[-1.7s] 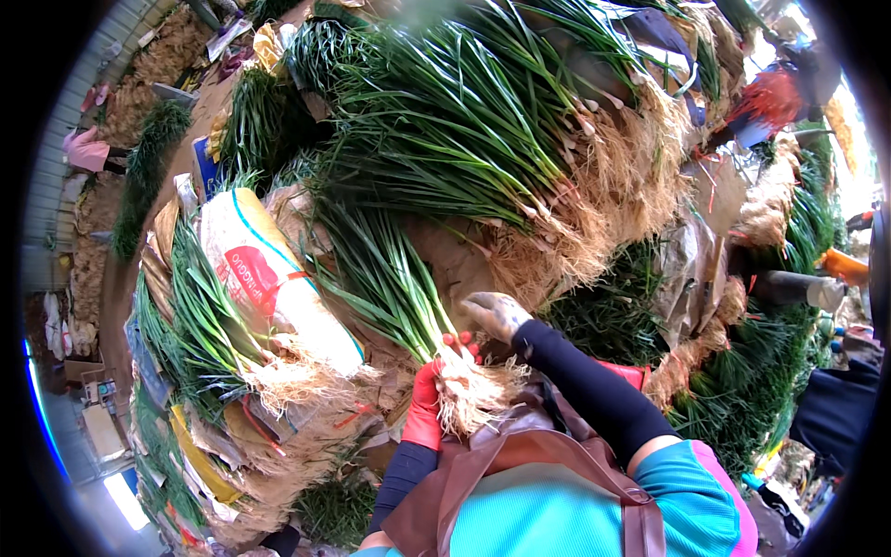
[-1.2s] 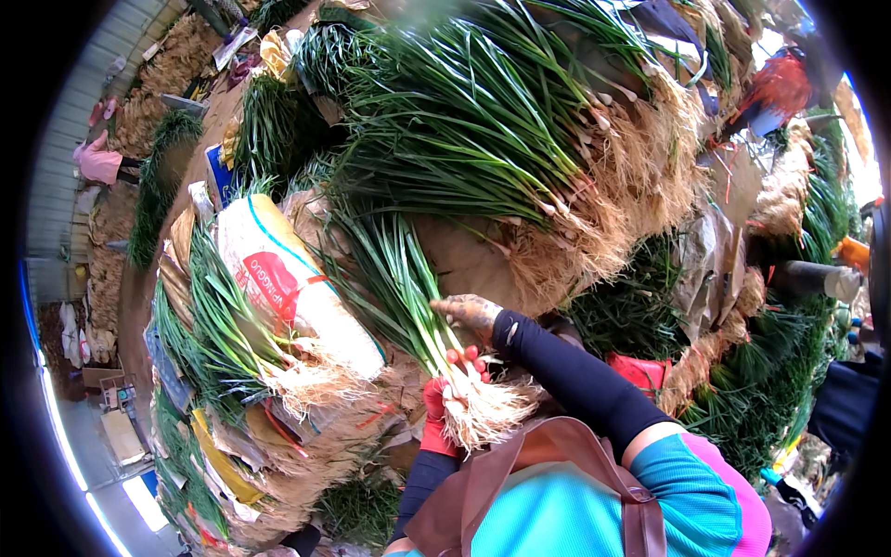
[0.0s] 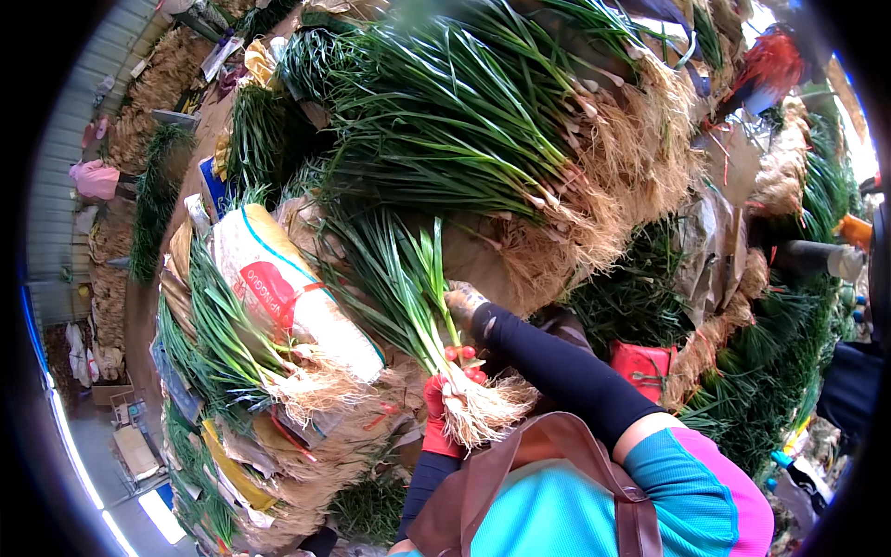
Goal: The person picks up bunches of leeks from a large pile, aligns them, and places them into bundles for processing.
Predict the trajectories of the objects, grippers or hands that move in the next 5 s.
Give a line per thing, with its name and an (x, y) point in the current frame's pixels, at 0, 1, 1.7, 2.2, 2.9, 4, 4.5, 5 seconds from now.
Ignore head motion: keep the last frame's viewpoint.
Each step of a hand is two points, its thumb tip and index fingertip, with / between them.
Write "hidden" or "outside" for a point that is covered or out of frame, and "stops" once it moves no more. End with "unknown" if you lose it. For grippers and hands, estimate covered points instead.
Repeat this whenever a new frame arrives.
large bunch of leeks: (422, 320) (423, 317) (421, 324) (424, 317) (427, 317) (425, 334) (430, 332) (436, 336)
left hand: (439, 380)/(449, 358) (446, 370)/(458, 347) (448, 369)/(461, 344) (455, 366)/(470, 339) (463, 363)/(477, 345) (479, 385)/(483, 370) (472, 383)/(482, 367) (473, 397)/(487, 368)
right hand: (427, 298)/(425, 300) (478, 336)/(470, 317) (494, 300)/(488, 289) (467, 357)/(467, 342) (537, 321)/(539, 310) (444, 312)/(443, 325) (524, 297)/(529, 296) (474, 254)/(478, 259)

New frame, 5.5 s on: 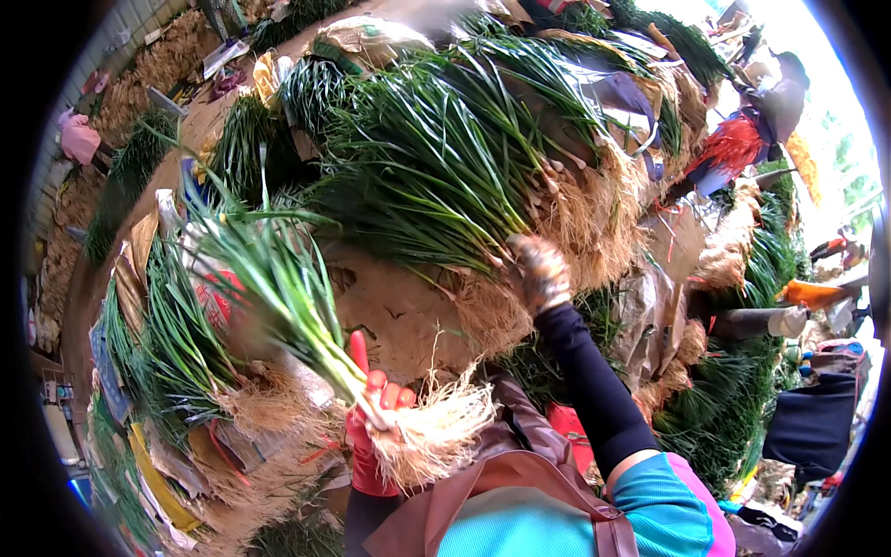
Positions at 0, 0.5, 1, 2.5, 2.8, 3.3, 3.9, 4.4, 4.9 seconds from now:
large bunch of leeks: (315, 334) (352, 343) (363, 345) (376, 346) (374, 345) (370, 338) (364, 344) (372, 331) (365, 331)
left hand: (353, 410)/(360, 345) (374, 397)/(392, 355) (385, 395)/(402, 358) (401, 386)/(419, 364) (397, 392)/(416, 370) (391, 392)/(415, 369) (380, 389)/(396, 368) (402, 377)/(414, 366) (388, 388)/(410, 353)
right hand: (506, 257)/(513, 245) (469, 297)/(476, 269) (471, 334)/(467, 318) (428, 359)/(432, 353) (411, 346)/(421, 332) (454, 297)/(455, 302) (422, 376)/(432, 356) (435, 376)/(434, 371) (467, 275)/(467, 275)

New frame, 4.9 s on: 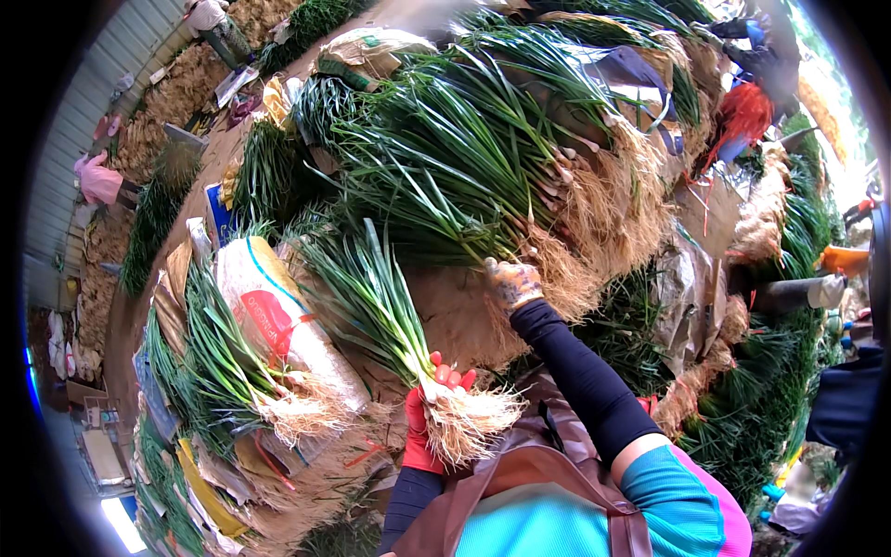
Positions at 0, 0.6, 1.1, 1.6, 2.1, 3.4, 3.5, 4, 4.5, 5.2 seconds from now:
large bunch of leeks: (395, 334) (415, 334) (411, 325) (411, 323) (421, 321) (420, 327) (415, 327) (426, 336) (439, 313) (440, 282)
left hand: (419, 388)/(441, 353) (441, 378)/(463, 355) (431, 370)/(452, 347) (430, 375)/(443, 336) (436, 370)/(461, 344) (437, 376)/(456, 354) (431, 380)/(448, 356) (451, 381)/(470, 377) (482, 344)/(498, 329) (480, 299)/(497, 294)
right hand: (495, 271)/(495, 271) (473, 329)/(484, 315) (444, 311)/(445, 310) (519, 327)/(526, 321) (494, 373)/(500, 363) (528, 362)/(527, 355) (527, 325)/(529, 318) (445, 315)/(444, 312) (488, 343)/(487, 322) (527, 295)/(527, 262)

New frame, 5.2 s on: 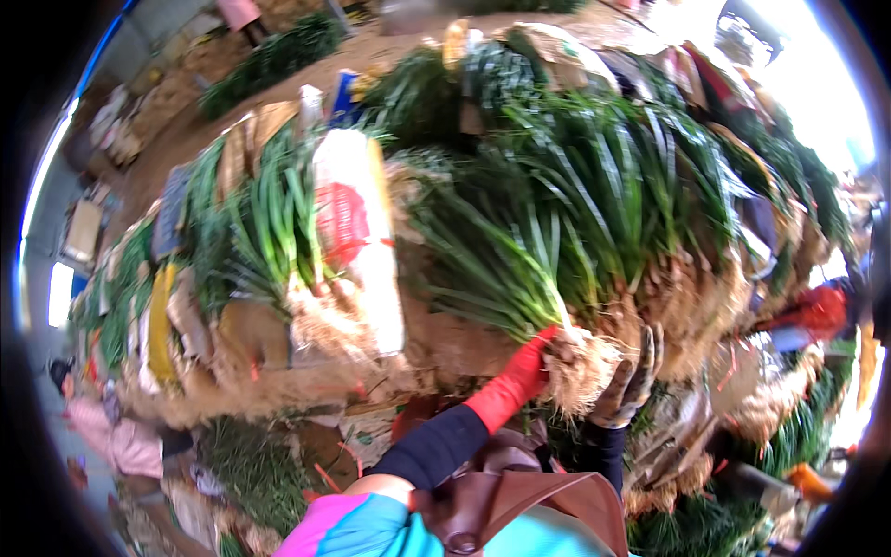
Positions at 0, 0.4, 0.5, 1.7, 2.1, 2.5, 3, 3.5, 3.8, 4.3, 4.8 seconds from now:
large bunch of leeks: (529, 292) (470, 292) (372, 243) (256, 275) (262, 270) (262, 264) (276, 259) (278, 261) (271, 266) (270, 273) (286, 254)
left hand: (554, 327)/(568, 332) (544, 349)/(555, 332) (507, 323)/(515, 293) (307, 303)/(316, 313) (303, 314)/(307, 321) (302, 297)/(280, 291) (330, 292)/(300, 289) (338, 289)/(302, 288) (339, 289)/(294, 294) (342, 291)/(292, 301) (356, 279)/(302, 287)
right hand: (605, 349)/(621, 323) (558, 382)/(568, 345) (514, 368)/(512, 330) (330, 294)/(328, 274) (315, 327)/(303, 294) (325, 322)/(317, 290) (293, 249)/(306, 237) (305, 261)/(309, 260) (313, 303)/(312, 304) (256, 250)/(262, 226) (232, 135)/(242, 127)

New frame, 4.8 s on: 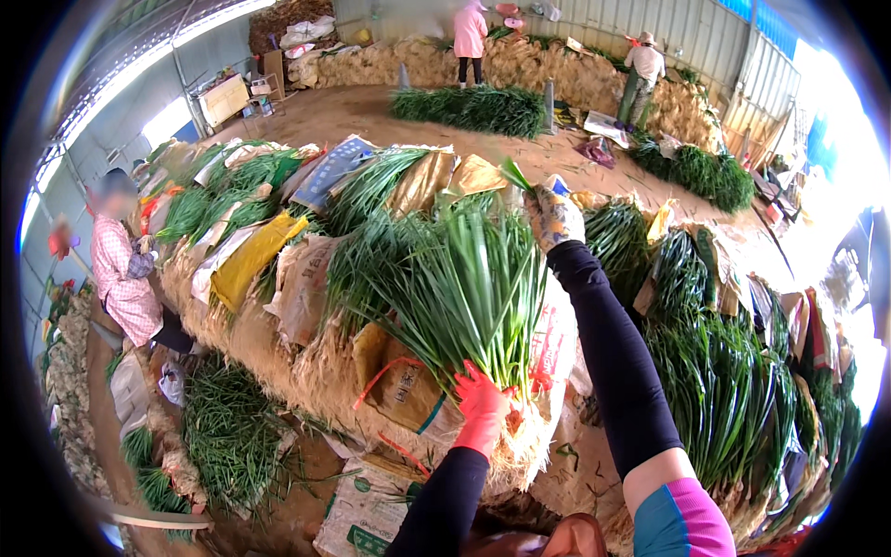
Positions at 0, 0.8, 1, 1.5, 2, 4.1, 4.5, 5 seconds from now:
large bunch of leeks: (482, 331) (479, 336) (509, 336) (514, 357) (612, 410) stops
small bunch of leeks: hidden hidden hidden hidden hidden (596, 466) (587, 486) (537, 455)
left hand: (517, 389)/(461, 361) (505, 396)/(454, 365) (506, 385)/(468, 352) (474, 371)/(470, 363) (557, 425)/(552, 426) (585, 501)/(578, 510) (569, 527)/(564, 541) (535, 491)/(530, 489)
right hand: (526, 198)/(533, 197) (643, 59)/(642, 68) (691, 320)/(677, 310) outside (667, 502)/(677, 506) (587, 510)/(587, 505) (582, 501)/(576, 504) (545, 500)/(546, 500)

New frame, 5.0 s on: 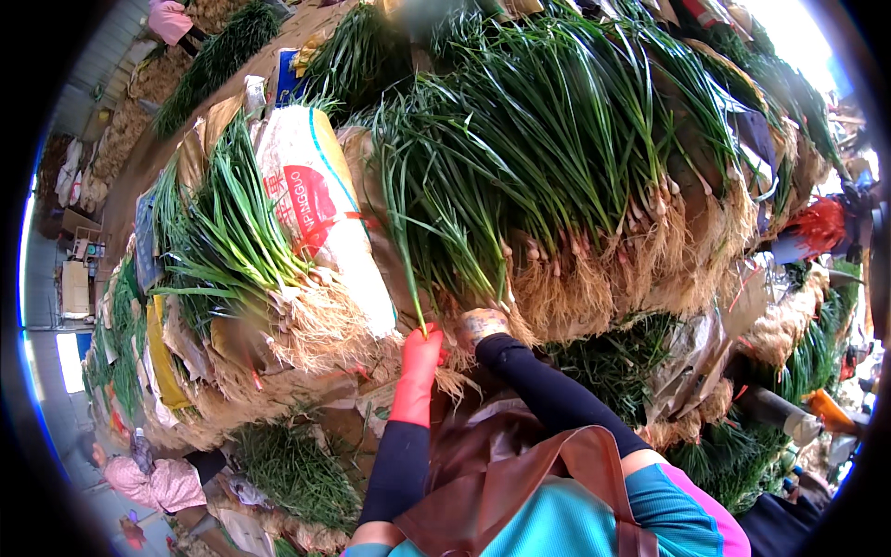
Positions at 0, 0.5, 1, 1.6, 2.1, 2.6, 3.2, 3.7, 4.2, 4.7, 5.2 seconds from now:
small bunch of leeks: (415, 292) (422, 313) (428, 312) (419, 311) (436, 289) (446, 305) (427, 291) (425, 299) (419, 303) (420, 288) (429, 308)
left hand: (442, 328)/(441, 326) (436, 364)/(454, 363) (431, 366)/(448, 374) (424, 353)/(439, 361) (456, 314)/(471, 312) (456, 351)/(467, 355) (444, 318)/(452, 314) (435, 322)/(447, 312) (431, 347)/(431, 334) (438, 324)/(448, 317) (438, 357)/(445, 354)
right hand: (464, 327)/(471, 325) (431, 301)/(422, 318) (442, 323)/(440, 326) (478, 322)/(479, 323) (485, 321)/(493, 315) (464, 313)/(456, 309) (508, 283)/(507, 284) (525, 275)/(521, 273) (435, 317)/(433, 320) (470, 272)/(486, 267) (482, 295)/(476, 291)

